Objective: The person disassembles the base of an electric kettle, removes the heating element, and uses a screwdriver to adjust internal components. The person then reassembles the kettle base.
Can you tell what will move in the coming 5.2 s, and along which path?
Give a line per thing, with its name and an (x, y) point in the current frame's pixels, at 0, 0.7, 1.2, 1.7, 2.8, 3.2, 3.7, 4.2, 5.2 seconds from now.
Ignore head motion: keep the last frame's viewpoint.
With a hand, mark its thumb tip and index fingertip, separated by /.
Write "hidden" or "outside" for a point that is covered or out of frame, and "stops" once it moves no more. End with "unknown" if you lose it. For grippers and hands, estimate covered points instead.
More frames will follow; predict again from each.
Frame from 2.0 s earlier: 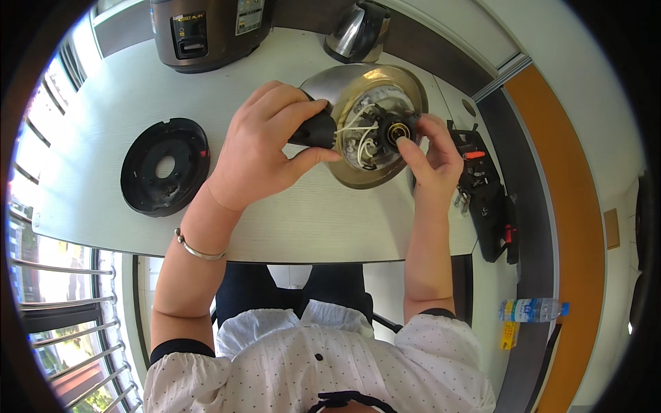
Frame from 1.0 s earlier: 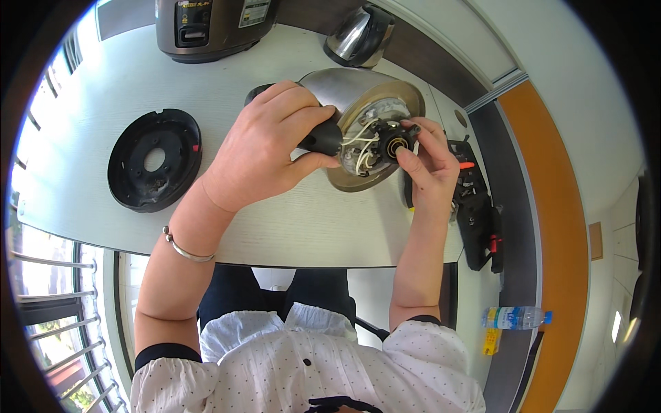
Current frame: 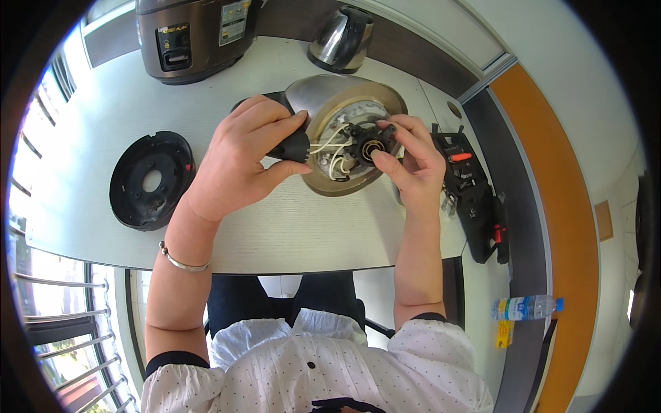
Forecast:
stainless steel kettle with open base: (346, 129) (342, 127) (345, 129) (344, 130) (346, 133) (335, 116) (315, 108) (329, 107) (321, 109)
black thermostat connector with wires: (372, 145) (372, 144) (370, 145) (369, 145) (364, 138) (334, 106) (298, 81) (316, 78) (292, 75)
left hand: (303, 169)/(302, 119) (301, 172)/(303, 118) (301, 172)/(301, 117) (296, 167)/(302, 117) (287, 153)/(291, 104) (259, 129)/(254, 87) (226, 111)/(226, 76) (266, 114)/(258, 63) (273, 106)/(265, 77)
right hand: (372, 160)/(383, 130) (372, 160)/(382, 126) (371, 160)/(382, 129) (369, 158)/(382, 127) (380, 151)/(381, 121) (373, 146)/(387, 110) (367, 139)/(383, 92) (384, 124)/(382, 95) (382, 125)/(372, 98)

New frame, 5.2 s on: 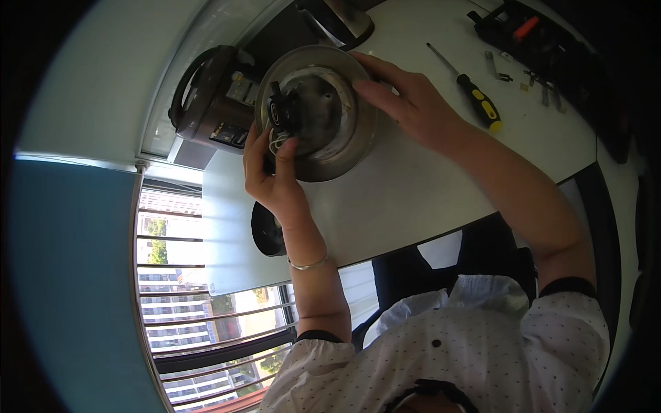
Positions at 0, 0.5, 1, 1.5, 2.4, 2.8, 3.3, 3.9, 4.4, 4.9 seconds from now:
stainless steel kettle with open base: (317, 114) (316, 113) (318, 112) (317, 116) (321, 122) (320, 126) (318, 130) stops
black thermostat connector with wires: (283, 109) (281, 115) (283, 112) (270, 123) (272, 130) (264, 139) (262, 145) (258, 146) (255, 148) (251, 152)
left hand: (290, 139)/(270, 127) (288, 142)/(268, 126) (301, 139)/(262, 122) (276, 143)/(256, 128) (294, 134)/(241, 117) (280, 136)/(234, 122) (261, 153)/(241, 125) (256, 159)/(239, 124) (249, 162)/(240, 128) (243, 163)/(239, 132)
right hand: (357, 86)/(351, 63) (356, 90)/(350, 67) (361, 86)/(356, 60) (349, 93)/(349, 76) (350, 93)/(355, 81) (346, 103)/(350, 78) (338, 118)/(348, 84) stops

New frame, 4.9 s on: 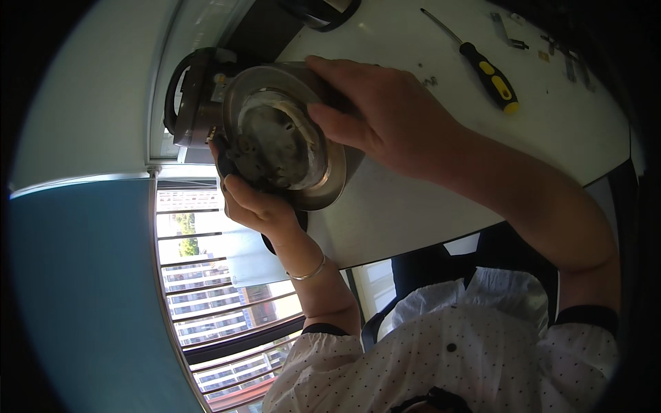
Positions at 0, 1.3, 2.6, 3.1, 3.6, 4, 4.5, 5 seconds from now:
stainless steel kettle with open base: (288, 135) (303, 94) (255, 148) (249, 153) (260, 145) (272, 144) stops
black thermostat connector with wires: (230, 165) (257, 105) (244, 129) (241, 142) (232, 156) (229, 160) stops
left hand: (220, 182)/(217, 145) (287, 132)/(229, 115) (244, 154)/(235, 130) (243, 168)/(235, 137) (228, 179)/(232, 149) (216, 188)/(222, 157) stops
right hand: (306, 120)/(318, 75) (374, 15)/(376, 25) (282, 102)/(288, 58) (280, 126)/(291, 70) (271, 137)/(283, 78) (265, 155)/(291, 82) (264, 158)/(288, 86) (262, 157)/(291, 88)

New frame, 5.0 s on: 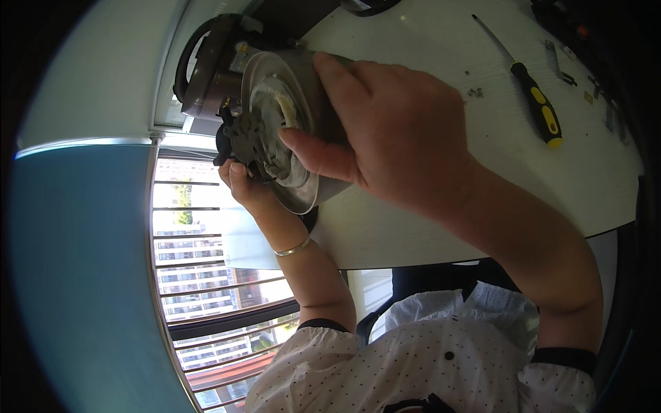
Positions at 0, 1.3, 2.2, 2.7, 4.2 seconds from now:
stainless steel kettle with open base: (294, 130) (243, 183) (264, 204) (257, 203) (257, 203)
black thermostat connector with wires: (237, 137) (260, 123) (265, 127) (248, 136) (244, 116)
left hand: (223, 169)/(232, 132) (252, 153)/(260, 127) (251, 144)/(264, 133) (244, 140)/(261, 127) (256, 139)/(257, 116)
right hand: (290, 144)/(336, 70) (320, 135)/(320, 73) (250, 159)/(204, 151) (246, 145)/(225, 136) (246, 117)/(227, 105)

